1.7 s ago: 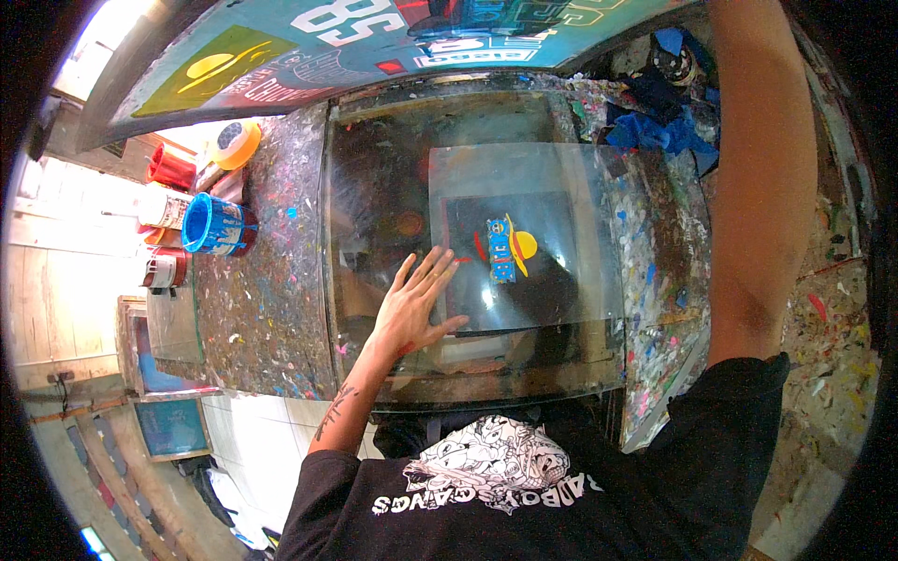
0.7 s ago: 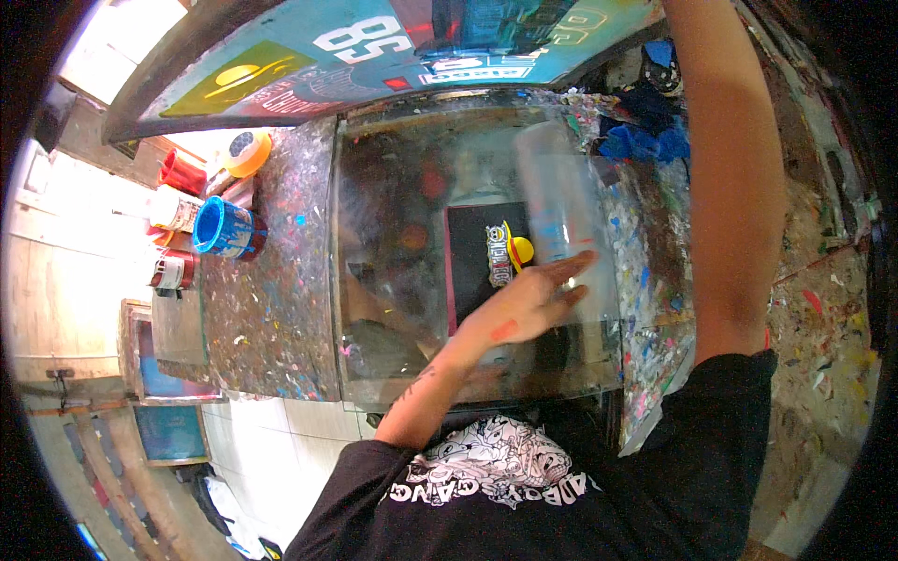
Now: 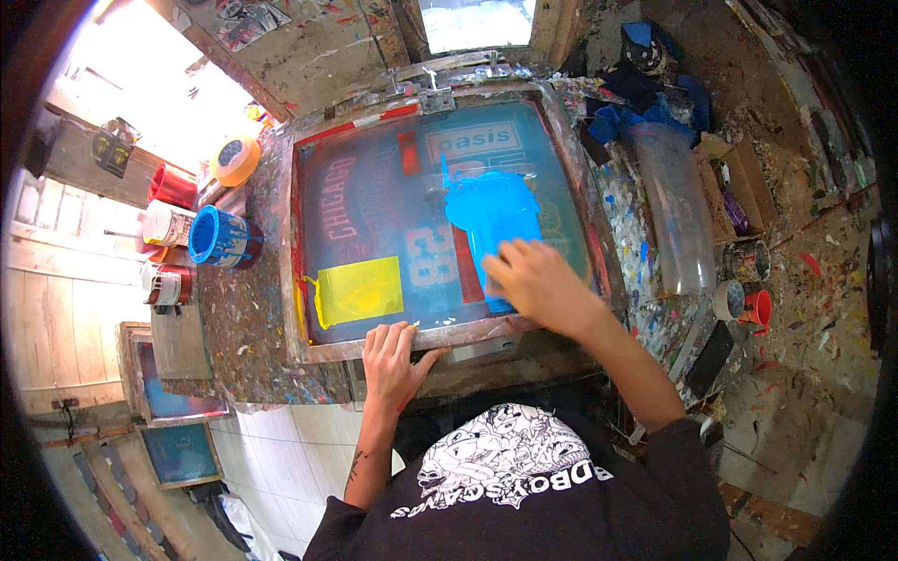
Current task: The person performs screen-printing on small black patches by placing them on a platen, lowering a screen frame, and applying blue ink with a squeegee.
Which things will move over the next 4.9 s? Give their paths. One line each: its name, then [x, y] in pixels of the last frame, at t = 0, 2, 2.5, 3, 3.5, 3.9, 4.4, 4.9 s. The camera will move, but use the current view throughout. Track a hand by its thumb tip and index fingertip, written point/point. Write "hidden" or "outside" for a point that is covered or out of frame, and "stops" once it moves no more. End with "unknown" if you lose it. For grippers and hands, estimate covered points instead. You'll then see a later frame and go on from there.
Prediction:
wooden screen-printing frame: [432, 222] hidden hidden hidden [383, 31] [381, 28] [413, 163] [433, 216]
small squeegee: [498, 273] hidden hidden hidden hidden hidden hidden [497, 225]
clear plastic registration sheet: [673, 208] [673, 208] [673, 208] [673, 208] [673, 208] [520, 228] stops
left hand: [440, 351]/[414, 330] [414, 302]/[392, 269] [466, 317]/[459, 267] [460, 320]/[455, 269] unknown

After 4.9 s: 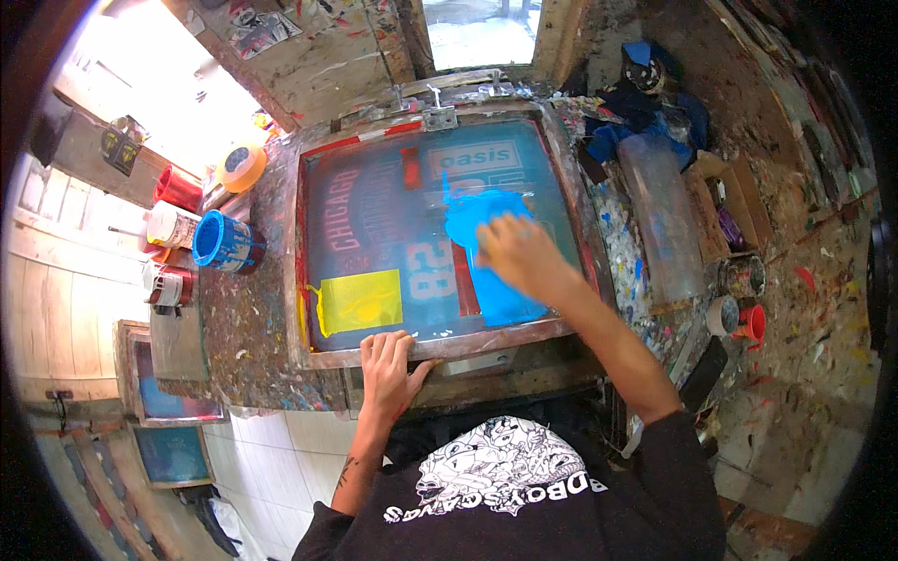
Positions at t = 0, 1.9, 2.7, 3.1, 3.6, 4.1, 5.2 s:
wooden screen-printing frame: [432, 231] [348, 79] [394, 48] [393, 45] [392, 46] [393, 36] [430, 237]
small squeegee: [494, 241] hidden hidden hidden hidden hidden [489, 223]
clear plastic registration sheet: [659, 217] [659, 217] [659, 217] [659, 217] [659, 217] [546, 220] [634, 222]
dark grey fabric patch: hidden [503, 267] [502, 270] [504, 270] [504, 270] [477, 257] hidden
left hand: [430, 363]/[413, 342] [423, 307]/[404, 275] [462, 322]/[453, 275] [460, 324]/[454, 274] [461, 323]/[453, 273] [540, 265]/[544, 239] [436, 367]/[409, 349]
right hand: [480, 261]/[487, 242] outside outside outside outside outside [487, 236]/[489, 222]

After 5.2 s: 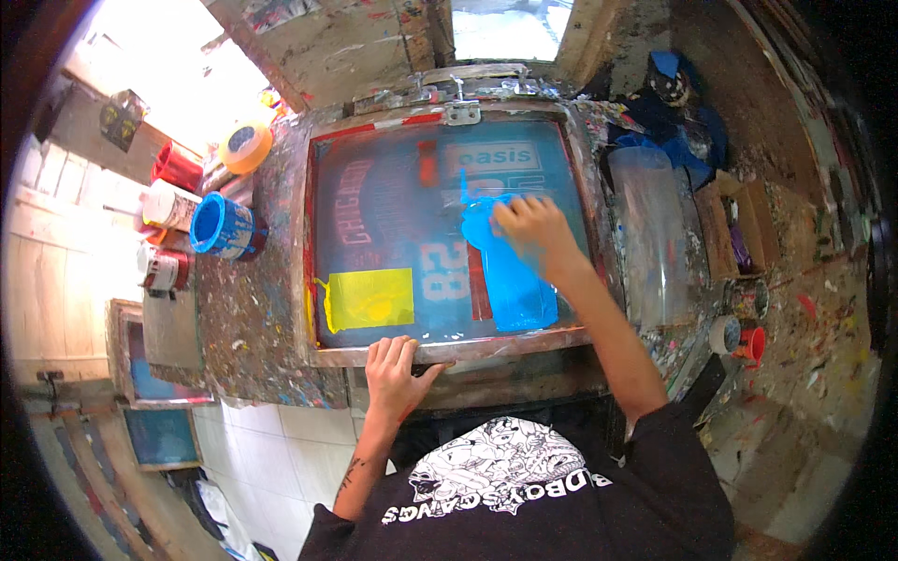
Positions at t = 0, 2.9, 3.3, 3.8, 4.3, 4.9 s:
wooden screen-printing frame: [442, 231] [438, 30] [444, 26] [451, 178] [444, 229] [441, 228]
small squeegee: [505, 222] hidden hidden hidden [524, 258] [516, 203]
clear plastic registration sheet: [651, 236] [651, 236] [535, 248] [584, 241] [650, 232] [650, 232]
black fabric patch: hidden [530, 258] [541, 280] [541, 280] hidden hidden
left hand: [441, 365]/[414, 346] [469, 330]/[461, 275] [467, 297]/[464, 271] [462, 313]/[380, 239] [445, 362]/[421, 343] [446, 364]/[427, 342]
right hand: [501, 235]/[506, 221] outside outside [559, 260]/[568, 175] [518, 266]/[528, 252] [507, 193]/[521, 177]

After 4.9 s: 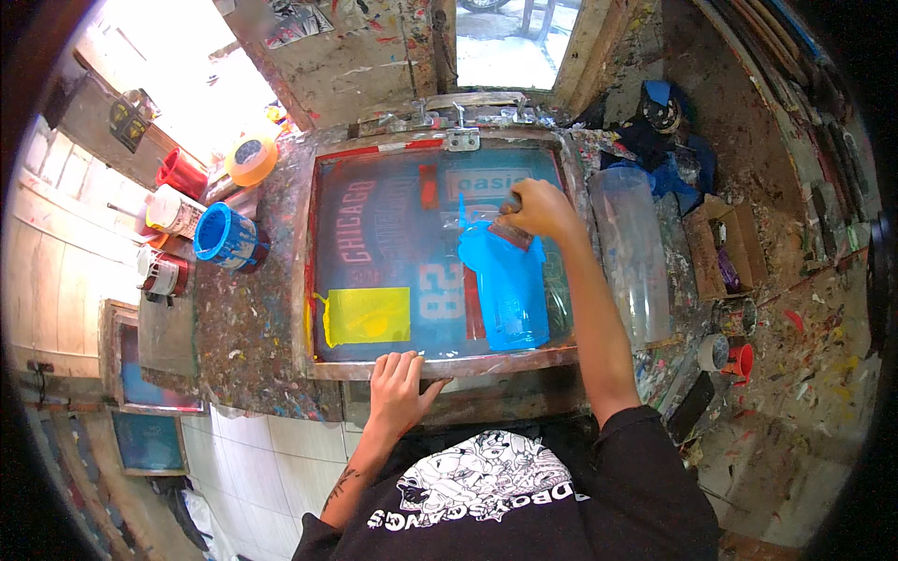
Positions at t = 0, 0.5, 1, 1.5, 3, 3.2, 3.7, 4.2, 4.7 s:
wooden screen-printing frame: [439, 252] [441, 254] [442, 252] [391, 99] [444, 67] [448, 67] [445, 65] [448, 65] [463, 235]
small squeegee: [511, 230] [503, 255] [522, 333] hidden hidden hidden hidden hidden [534, 301]
clear plastic registration sheet: [631, 252] [631, 252] [631, 252] [631, 252] [544, 270] [524, 273] [524, 273] [529, 272] [537, 266]
left hand: [440, 383]/[422, 361] [440, 384]/[423, 362] [434, 381]/[409, 355] [469, 263]/[467, 239] [465, 344]/[457, 292] [463, 345]/[457, 292] [465, 345]/[459, 293] [464, 303]/[465, 282] [439, 357]/[400, 315]
right hand: [502, 220]/[516, 205] [503, 269]/[504, 258] [509, 377]/[511, 339] [537, 136]/[548, 23] [538, 5]/outside [540, 25]/outside outside outside [517, 343]/[549, 292]

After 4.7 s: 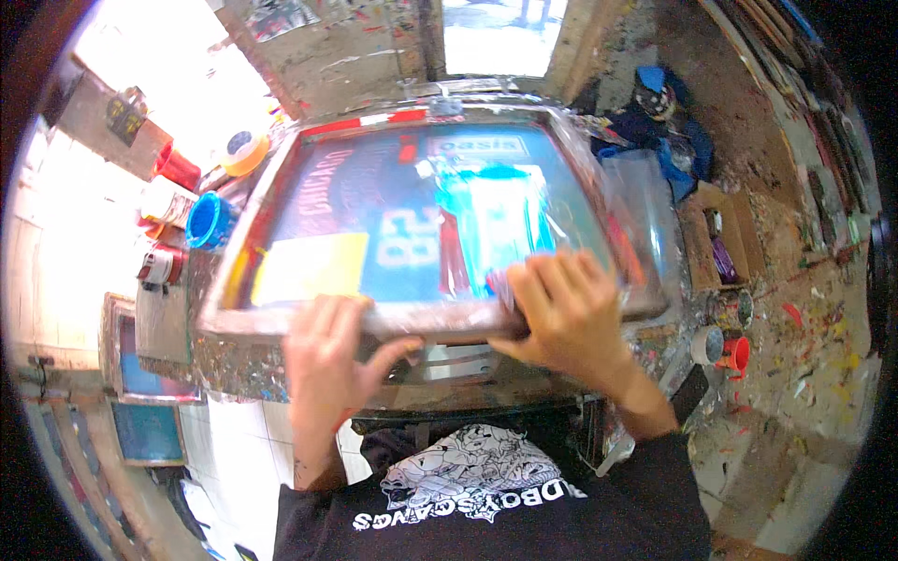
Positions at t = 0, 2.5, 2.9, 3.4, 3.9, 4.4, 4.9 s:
wooden screen-printing frame: [428, 217] [359, 88] [382, 66] [396, 55] [398, 52] stops
left hand: [409, 341]/[367, 299] [280, 304]/[260, 280] [428, 313]/[418, 277] [458, 336]/[450, 286] [455, 337]/[444, 286] [452, 336]/[444, 284] [449, 330]/[442, 285]
right hand: [487, 328]/[517, 274] [495, 29]/outside [474, 15]/outside outside outside outside outside

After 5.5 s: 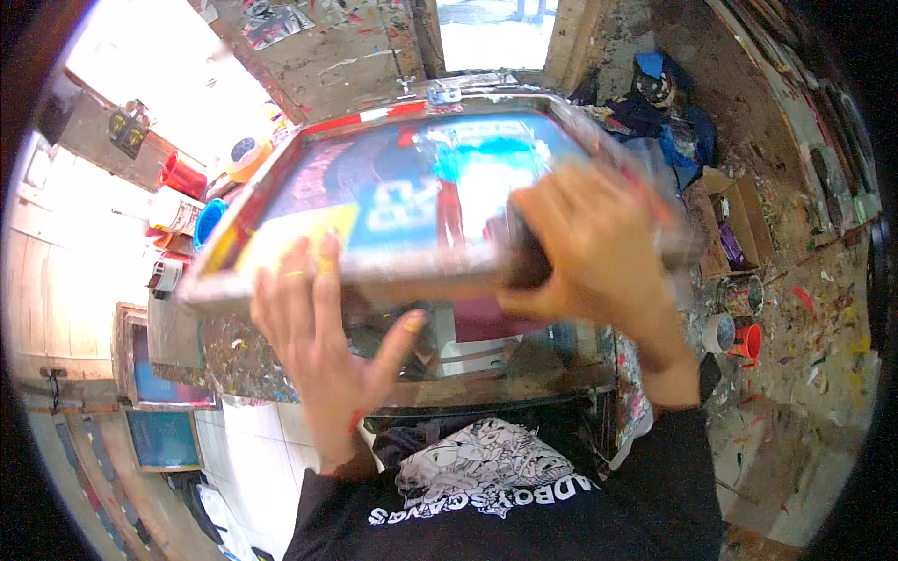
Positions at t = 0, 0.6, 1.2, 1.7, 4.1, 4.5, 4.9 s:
wooden screen-printing frame: [421, 194] [432, 233] [431, 238] [367, 162] [391, 41] [398, 118] [406, 186]
small squeegee: [502, 224] [504, 283] [505, 319] [509, 85] hidden hidden hidden
left hand: [406, 302]/[341, 258] [431, 364]/[409, 345] [429, 367]/[410, 348] [453, 261]/[433, 231] [458, 335]/[452, 276] [451, 294]/[448, 271] [488, 334]/[448, 282]
right hand: [509, 282]/[522, 213] [480, 239]/[486, 219] [495, 355]/[496, 329] [528, 195]/[518, 62] outside unknown

